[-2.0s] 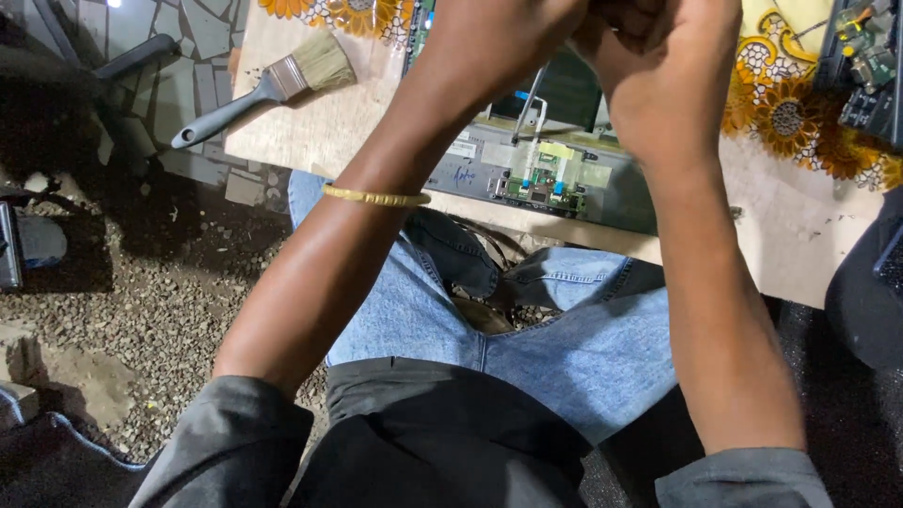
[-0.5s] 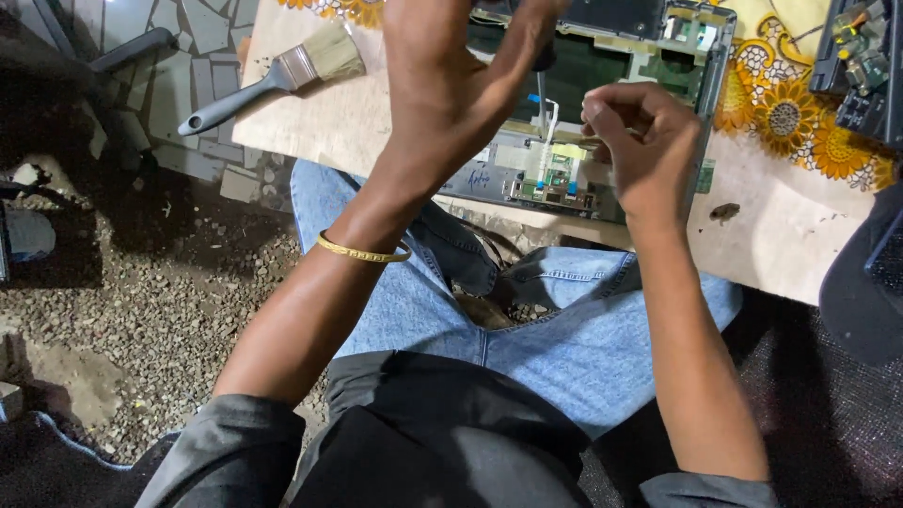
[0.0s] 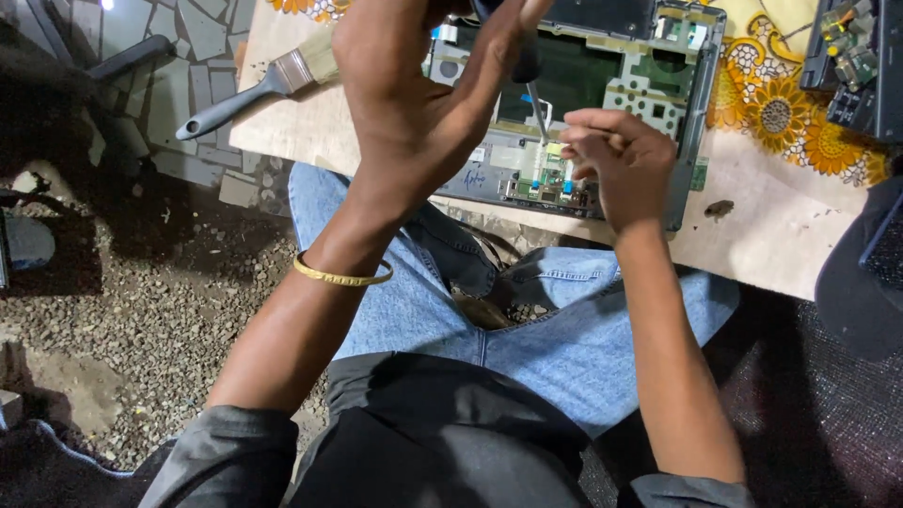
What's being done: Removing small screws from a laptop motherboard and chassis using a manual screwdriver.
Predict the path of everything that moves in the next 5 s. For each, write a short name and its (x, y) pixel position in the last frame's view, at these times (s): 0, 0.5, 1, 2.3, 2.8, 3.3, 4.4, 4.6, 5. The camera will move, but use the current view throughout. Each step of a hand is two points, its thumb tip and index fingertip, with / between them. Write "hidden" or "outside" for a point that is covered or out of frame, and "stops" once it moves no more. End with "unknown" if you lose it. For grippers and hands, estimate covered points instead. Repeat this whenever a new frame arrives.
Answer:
blue-handled screwdriver: (525, 63) (538, 66) (548, 61) (547, 53) (579, 36) (567, 25) (524, 45) (524, 47) (558, 71)
left hand: (528, 10)/outside (527, 10)/outside (537, 4)/outside outside unknown
right hand: (577, 140)/(577, 120) (557, 158)/(563, 150) (564, 156)/(576, 147) (574, 157)/(580, 148) (561, 155)/(568, 144) (581, 156)/(589, 131) (573, 155)/(584, 140) (576, 154)/(585, 139) (580, 123)/(601, 83)

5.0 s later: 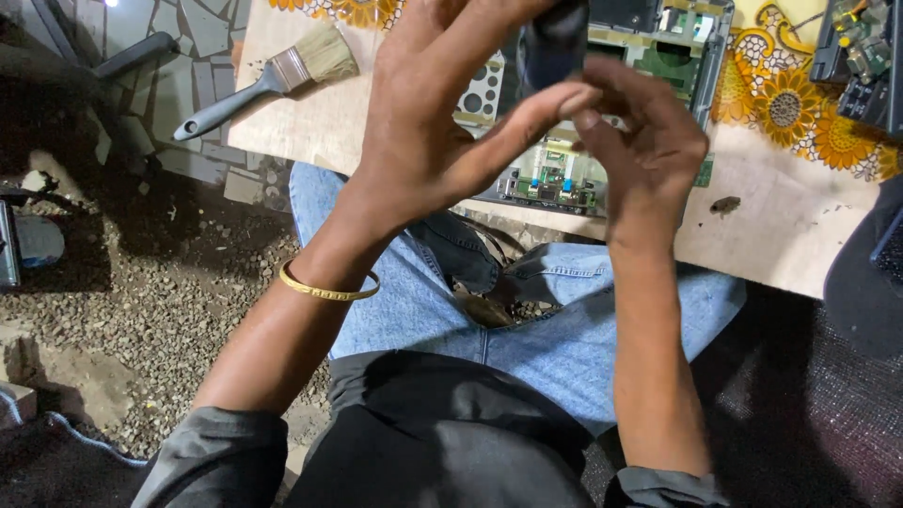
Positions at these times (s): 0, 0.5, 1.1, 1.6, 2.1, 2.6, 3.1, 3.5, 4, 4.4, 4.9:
blue-handled screwdriver: (552, 59) (578, 26) (604, 37) (625, 46) (603, 80) (604, 79) (591, 90) (626, 63) (669, 80) (647, 51) outside
left hand: (588, 103)/outside (588, 58)/outside (638, 58)/(662, 29) (601, 36)/outside (620, 94)/(691, 1) (600, 86)/outside (623, 92)/(694, 4) (647, 76)/outside (680, 105)/(681, 41) (674, 55)/outside outside
right hand: (577, 114)/(598, 72) (531, 115)/(552, 47) (570, 86)/(605, 45) (612, 95)/(622, 13) (596, 123)/(616, 61) (595, 121)/(616, 45) (576, 131)/(606, 38) (577, 93)/(629, 31) (673, 87)/(663, 65) (589, 100)/(606, 73) (610, 127)/(686, 46)

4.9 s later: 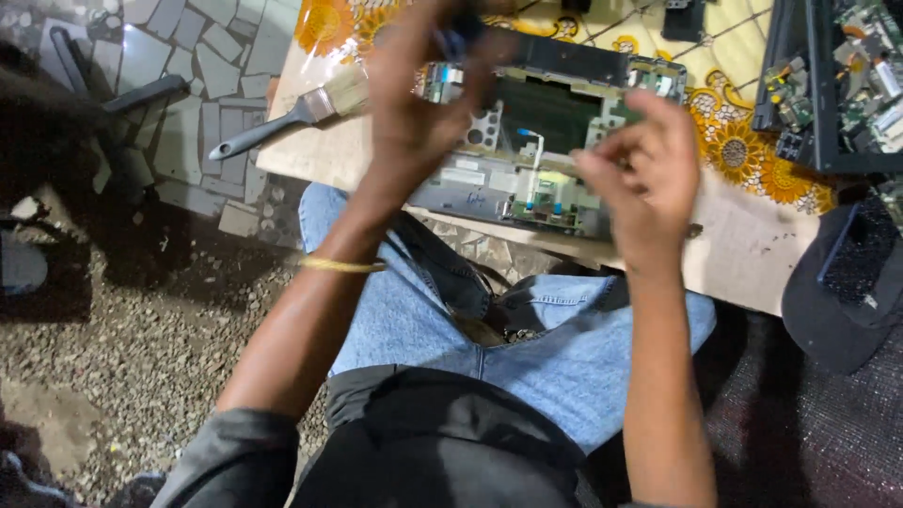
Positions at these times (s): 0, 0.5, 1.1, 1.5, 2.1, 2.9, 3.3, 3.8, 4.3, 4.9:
blue-handled screwdriver: (459, 40) (324, 119) (364, 122) (484, 196) (499, 238) (500, 240) (497, 237) (514, 234) (572, 125) (606, 120)
left hand: (501, 49)/outside (248, 59)/(200, 39) (292, 64)/(233, 39) (414, 180)/(355, 112) (470, 252)/(399, 184) (471, 252)/(404, 191) (469, 247)/(401, 186) (486, 251)/(421, 190) (602, 140)/(603, 92) (636, 135)/(647, 91)
right hand: (576, 157)/(631, 95) (670, 253)/(679, 247) (672, 238)/(675, 232) (683, 240)/(662, 238) (671, 253)/(640, 254) (648, 248)/(628, 244) (652, 246)/(631, 241) (655, 243)/(625, 223) (628, 253)/(614, 248) (623, 254)/(610, 250)

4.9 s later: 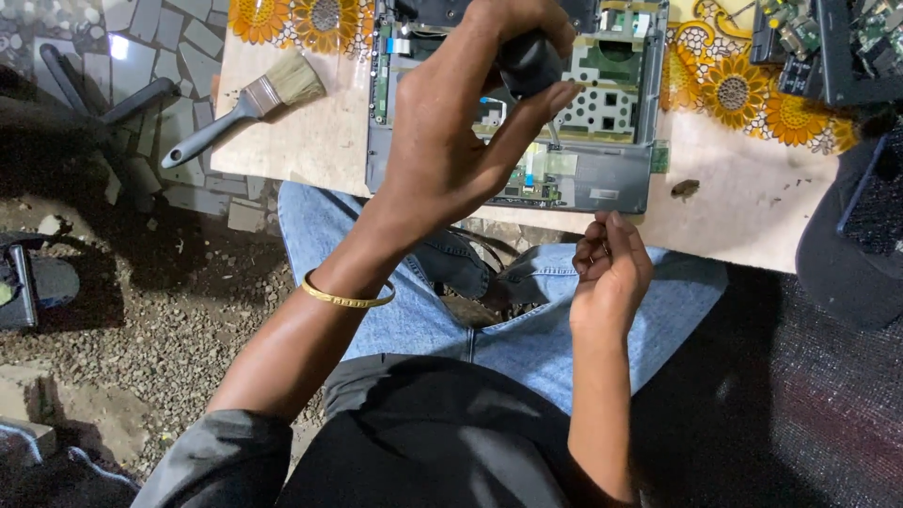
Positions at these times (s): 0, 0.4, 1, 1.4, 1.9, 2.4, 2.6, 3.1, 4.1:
blue-handled screwdriver: (533, 76) (536, 78) (607, 84) (631, 77) (634, 87) (636, 96) (642, 95) (646, 101) hidden
left hand: (580, 89)/(566, 35) (581, 92)/(569, 40) (631, 98)/(685, 19) (618, 83)/outside (693, 99)/(709, 72) (638, 77)/(704, 7) (687, 75)/(720, 45) (693, 108)/(731, 26) (677, 104)/(737, 69)
right hand: (618, 220)/(604, 217) (618, 220)/(605, 217) (621, 172)/(656, 59) (606, 108)/(617, 61) (577, 118)/(607, 65) (595, 125)/(608, 45) (593, 104)/(638, 35) (635, 87)/(670, 45) (614, 148)/(672, 70)

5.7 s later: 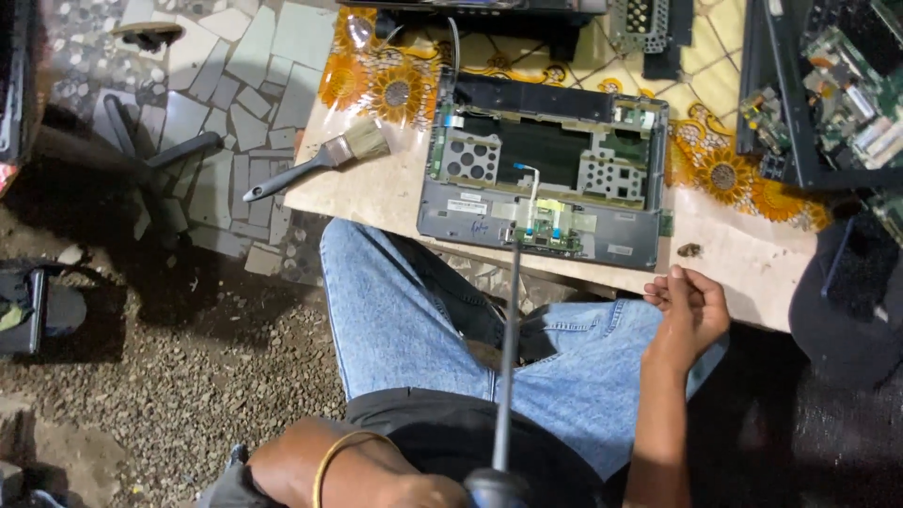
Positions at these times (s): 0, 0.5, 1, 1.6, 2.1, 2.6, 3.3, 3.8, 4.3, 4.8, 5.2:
blue-handled screwdriver: hidden (440, 412) (378, 352) (385, 344) (377, 355) (378, 346) (380, 328) stops
right hand: (678, 263)/(683, 268) (696, 263)/(698, 257) (658, 248)/(682, 224) (666, 237)/(684, 234) (676, 228)/(693, 231) (691, 228)/(698, 246) (718, 234)/(720, 243) (706, 234)/(708, 245) stops

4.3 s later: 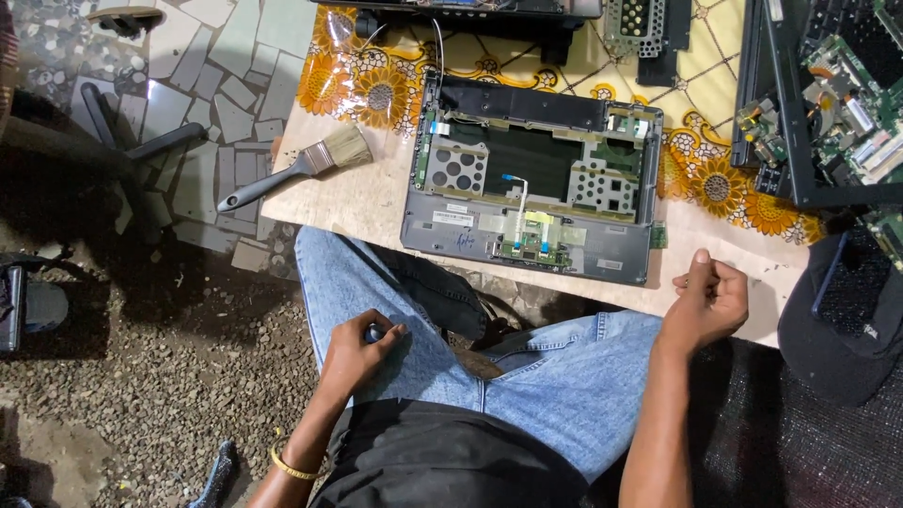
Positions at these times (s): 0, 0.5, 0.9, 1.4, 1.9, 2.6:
blue-handled screwdriver: (372, 334) (372, 334) (371, 332) (369, 331) (401, 347) (569, 354)
left hand: (402, 331)/(392, 338) (401, 331)/(392, 339) (401, 329)/(391, 339) (401, 328)/(391, 336) (434, 348)/(426, 350) (328, 195)/(294, 158)
right hand: (703, 253)/(704, 265) (703, 254)/(704, 266) (702, 253)/(703, 265) (701, 253)/(701, 267) (710, 280)/(697, 283) (566, 387)/(558, 381)

